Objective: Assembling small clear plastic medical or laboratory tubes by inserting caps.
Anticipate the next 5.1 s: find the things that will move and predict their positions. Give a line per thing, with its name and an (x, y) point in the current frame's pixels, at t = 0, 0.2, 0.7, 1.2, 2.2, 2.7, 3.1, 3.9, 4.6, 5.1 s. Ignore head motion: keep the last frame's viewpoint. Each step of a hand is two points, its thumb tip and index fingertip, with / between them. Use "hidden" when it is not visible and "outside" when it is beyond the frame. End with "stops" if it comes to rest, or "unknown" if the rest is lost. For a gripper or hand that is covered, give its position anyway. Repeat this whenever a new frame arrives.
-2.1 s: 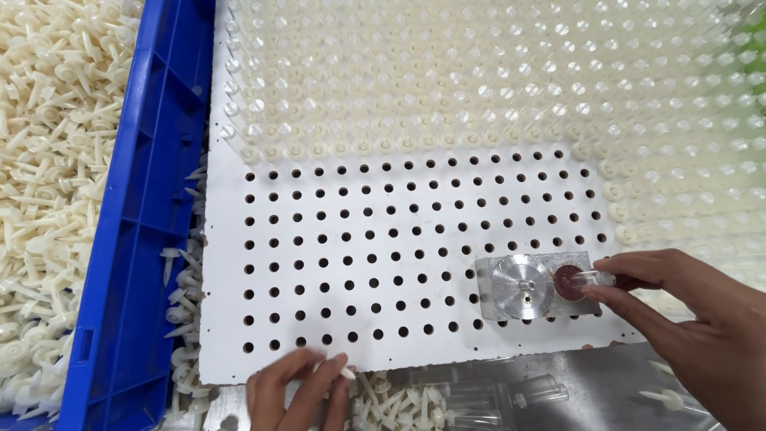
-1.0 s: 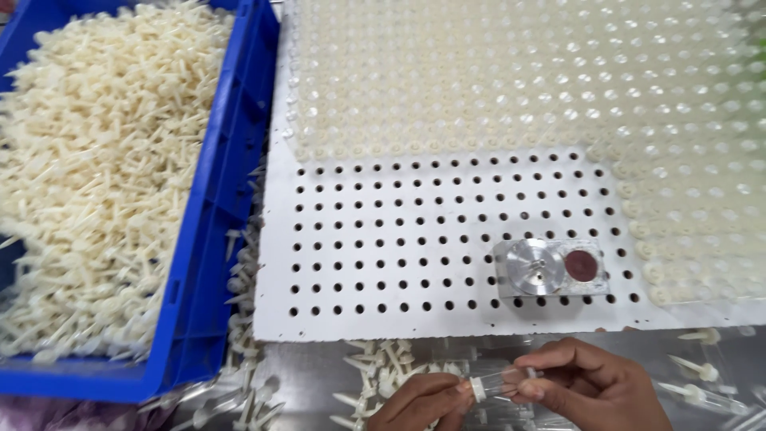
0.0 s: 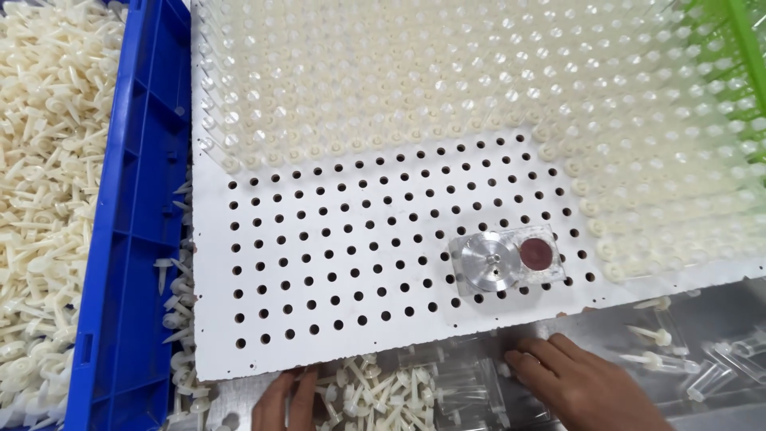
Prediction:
clear plastic tube: hidden (563, 369) (558, 250) (565, 312) hidden hidden hidden hidden hidden hidden
clear plastic tube: hidden hidden hidden hidden hidden hidden (541, 423) (617, 272) (560, 255) (469, 386)
left hand: (307, 394)/(312, 369) (310, 393)/(304, 370) (310, 402)/(308, 384) (404, 403)/(409, 392) (367, 402)/(357, 384) (345, 395)/(337, 367) (327, 397)/(322, 375) (311, 401)/(314, 377) (324, 399)/(325, 383) (416, 411)/(420, 398)
right hand: (535, 393)/(519, 354) (542, 382)/(528, 344) (570, 257)/(569, 230) (569, 322)/(556, 296) (603, 229)/(608, 206) (608, 299)/(599, 284) outside/(542, 429) (622, 283)/(620, 256) (570, 266)/(577, 241) (498, 382)/(492, 359)

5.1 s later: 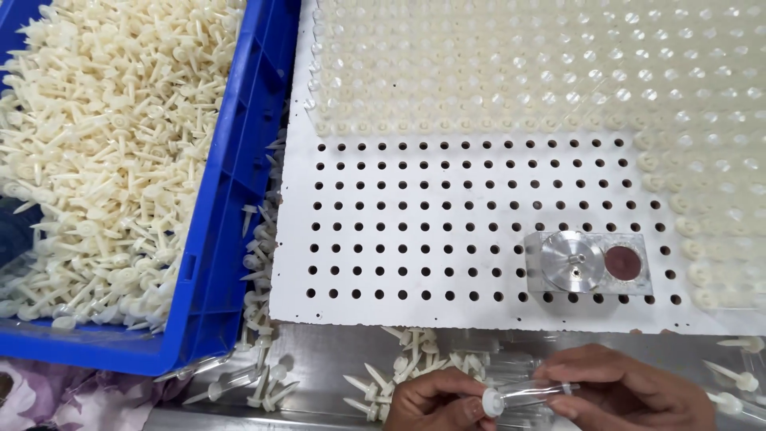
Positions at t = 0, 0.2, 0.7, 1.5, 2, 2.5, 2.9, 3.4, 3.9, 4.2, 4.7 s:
clear plastic tube: (534, 391) (534, 393) (700, 335) hidden hidden hidden hidden hidden hidden hidden hidden
clear plastic tube: hidden hidden hidden (554, 395) (635, 384) (677, 277) (673, 277) (545, 393) (534, 390) (579, 376) (713, 159)
white pointed plastic cap: hidden hidden hidden hidden hidden hidden hidden (481, 405) (502, 394) (531, 376) (692, 175)
left hand: (476, 401)/(481, 390) (485, 402)/(485, 387) (461, 396)/(462, 376) (403, 367)/(405, 346) (389, 360)/(388, 341) (387, 367)/(391, 346) (387, 367)/(390, 349) (465, 402)/(471, 393) (492, 403)/(494, 392) (487, 399)/(481, 376) (424, 381)/(414, 365)
right hand: (567, 395)/(563, 371) (562, 396)/(562, 376) (694, 351)/(692, 335) outside/(564, 415) (632, 414)/(618, 371) (697, 290)/(701, 263) (684, 288)/(695, 265) (579, 407)/(567, 373) (554, 392)/(556, 379) (610, 378)/(609, 358) (739, 155)/(746, 143)

